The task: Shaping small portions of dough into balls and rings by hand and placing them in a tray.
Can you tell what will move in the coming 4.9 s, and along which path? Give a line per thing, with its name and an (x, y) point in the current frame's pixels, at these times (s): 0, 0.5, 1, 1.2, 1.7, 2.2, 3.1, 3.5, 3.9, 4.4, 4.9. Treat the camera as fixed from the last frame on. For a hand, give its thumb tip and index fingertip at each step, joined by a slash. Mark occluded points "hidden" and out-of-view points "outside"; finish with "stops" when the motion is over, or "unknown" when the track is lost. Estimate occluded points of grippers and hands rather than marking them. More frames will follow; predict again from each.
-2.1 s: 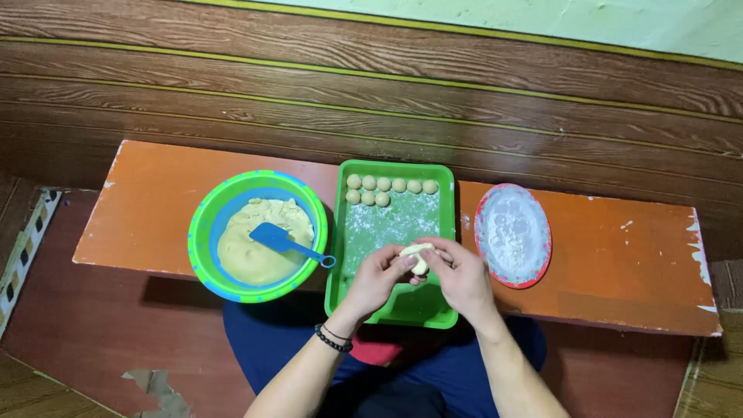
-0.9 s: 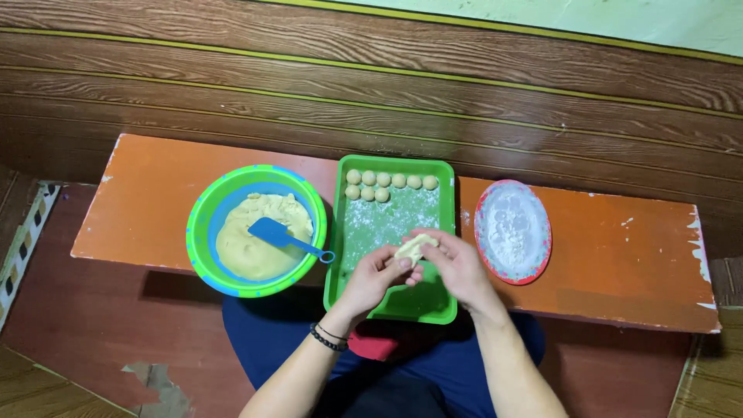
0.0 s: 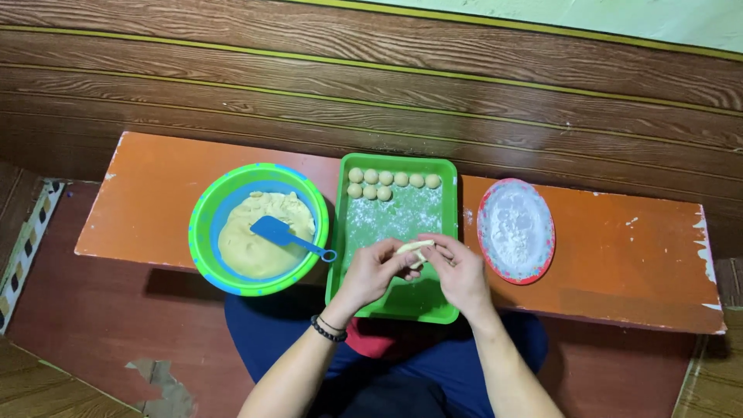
small piece of pale yellow dough: (416, 250) (415, 244) (419, 236) (414, 237) (411, 225) (410, 242) (411, 242) (413, 230) (408, 239) (415, 243) (416, 246)
left hand: (415, 256)/(414, 257) (410, 255)/(412, 251) (403, 247)/(408, 233) (397, 242)/(400, 229) (416, 237)/(409, 219) (409, 250)/(407, 231) (396, 242)/(397, 234) (418, 245)/(411, 222) (412, 248)/(411, 225) (414, 245)/(415, 243) (417, 253)/(416, 250)
right hand: (422, 252)/(419, 236) (426, 246)/(425, 230) (436, 242)/(435, 225) (436, 240)/(436, 222) (410, 267)/(426, 225) (411, 252)/(415, 231) (427, 252)/(425, 237) (417, 264)/(422, 230) (415, 262)/(416, 232) (419, 252)/(417, 233) (423, 257)/(424, 238)

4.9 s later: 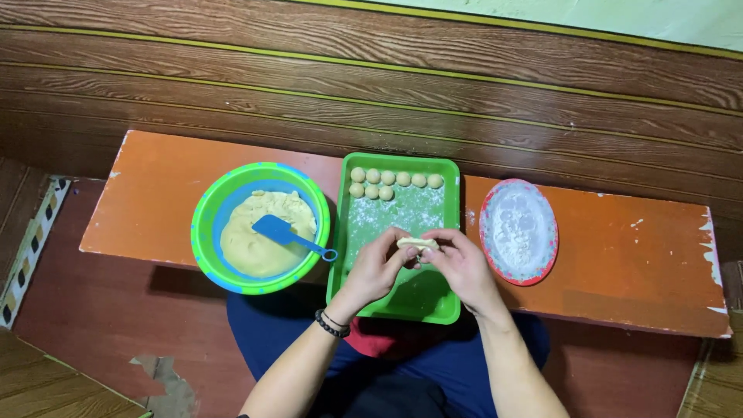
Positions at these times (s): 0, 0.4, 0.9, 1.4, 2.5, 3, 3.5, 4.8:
small piece of pale yellow dough: (418, 244) (421, 243) (423, 232) (420, 244) (417, 245) (418, 224) (415, 241) (410, 224)
left hand: (419, 251)/(418, 248) (411, 256)/(414, 247) (408, 249)/(408, 234) (421, 256)/(420, 245) (406, 253)/(410, 240) (423, 242)/(413, 214) (416, 250)/(415, 233) (413, 235)/(409, 214)
right hand: (424, 255)/(425, 236) (433, 244)/(435, 228) (439, 236)/(442, 219) (421, 262)/(425, 229) (437, 245)/(438, 231) (416, 265)/(439, 218) (418, 251)/(420, 233) (433, 253)/(447, 215)

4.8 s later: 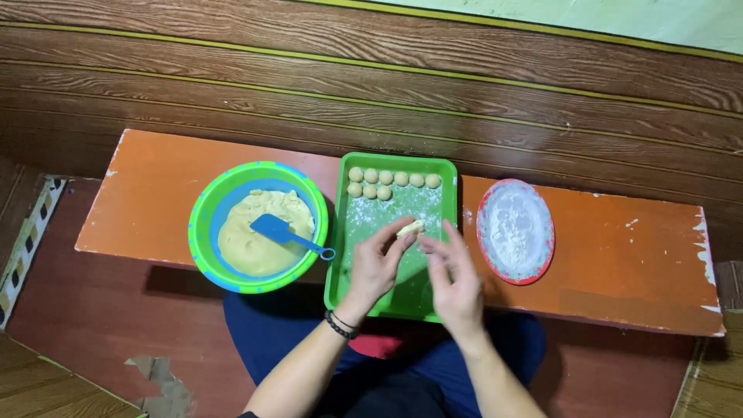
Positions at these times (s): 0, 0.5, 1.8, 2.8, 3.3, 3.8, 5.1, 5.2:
small piece of pale yellow dough: (410, 229) (414, 242) (411, 235) (414, 253) (415, 252) (409, 238) (431, 232) (428, 234)
left hand: (413, 240)/(409, 219) (409, 245)/(409, 233) (418, 253)/(408, 225) (411, 264)/(412, 249) (396, 250)/(402, 240) (412, 246)/(410, 229) (417, 248)/(418, 225) (424, 252)/(419, 220)
right hand: (433, 258)/(446, 220) (409, 252)/(414, 233) (407, 289)/(425, 241) (418, 262)/(416, 246) (431, 256)/(429, 239) (437, 260)/(451, 225) (442, 242)/(456, 217) (430, 259)/(438, 224)

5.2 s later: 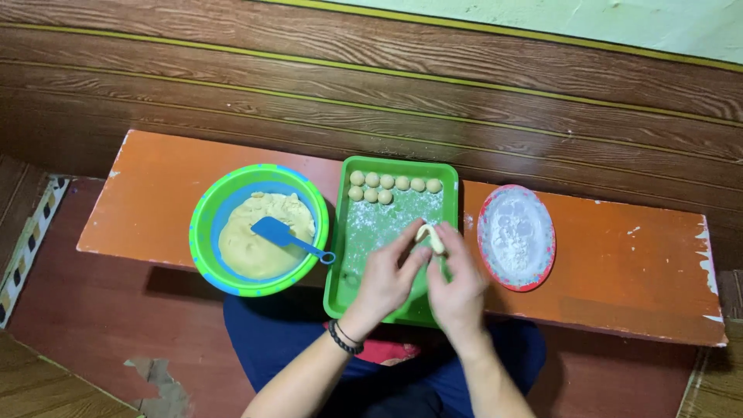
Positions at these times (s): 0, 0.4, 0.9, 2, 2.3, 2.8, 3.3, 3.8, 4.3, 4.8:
small piece of pale yellow dough: (431, 236) (415, 250) (425, 239) (421, 251) (425, 241) (416, 228) (425, 244) (419, 247) (420, 236) (416, 233)
left hand: (427, 253)/(422, 221) (423, 264)/(421, 243) (385, 211)/(426, 227) (412, 257)/(415, 244) (404, 255)/(408, 237) (424, 242)/(413, 221) (431, 260)/(424, 235) (408, 256)/(411, 239) (396, 239)/(398, 224) (416, 243)/(412, 225)
right hand: (432, 260)/(441, 226) (415, 274)/(421, 237) (434, 242)/(436, 227) (433, 250)/(434, 234) (445, 238)/(446, 224) (429, 263)/(449, 221) (432, 251)/(433, 232) (434, 251)/(433, 236) (448, 241)/(449, 226) (435, 261)/(447, 228)

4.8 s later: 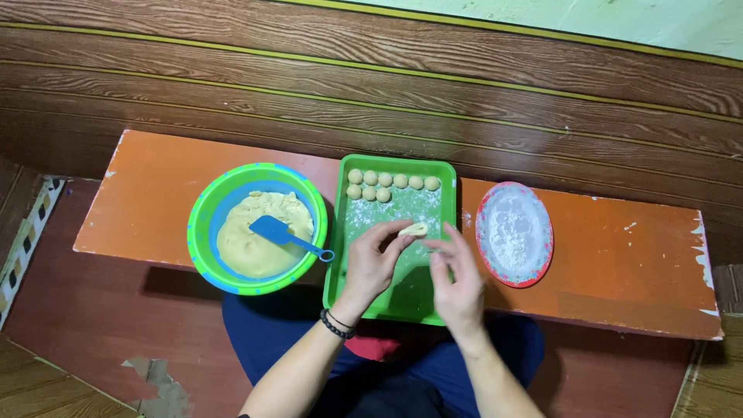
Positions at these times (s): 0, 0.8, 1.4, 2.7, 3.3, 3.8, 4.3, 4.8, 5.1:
small piece of pale yellow dough: (414, 230) (422, 243) (416, 233) (418, 247) (423, 223) (421, 238) (424, 239) (419, 239) (418, 243)
left hand: (414, 240)/(410, 222) (417, 254)/(417, 235) (396, 233)/(396, 218) (401, 246)/(404, 232) (412, 240)/(406, 215) (414, 244)/(419, 228) (417, 250)/(419, 232) (402, 240)/(407, 225) (396, 244)/(400, 227)
right hand: (434, 258)/(446, 224) (433, 251)/(427, 235) (443, 244)/(440, 232) (430, 260)/(429, 244) (439, 250)/(441, 223) (418, 252)/(423, 223) (427, 246)/(430, 231) (430, 252)/(431, 235) (438, 250)/(435, 233)

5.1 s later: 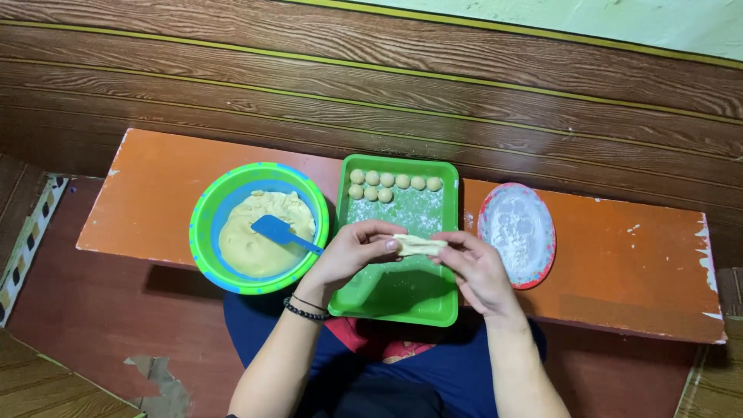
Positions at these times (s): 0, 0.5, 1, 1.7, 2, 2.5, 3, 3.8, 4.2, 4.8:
small piece of pale yellow dough: (419, 245) (415, 223) (418, 243) (405, 247) (419, 234) (415, 229) (420, 238) (420, 227) (418, 238) (423, 249)
left hand: (397, 246)/(401, 229) (420, 242)/(412, 217) (420, 255)/(416, 235) (389, 243)/(392, 229) (396, 245)/(398, 224) (415, 239)/(412, 218) (416, 245)/(415, 229) (410, 241)/(405, 218) (414, 244)/(416, 227) (415, 252)/(419, 241)
right hand: (438, 253)/(436, 236) (420, 277)/(447, 222) (424, 252)/(423, 235) (420, 263)/(421, 246) (447, 242)/(446, 221) (439, 254)/(451, 218) (424, 247)/(424, 234) (433, 247)/(448, 214) (429, 256)/(445, 212) (426, 261)/(426, 245)

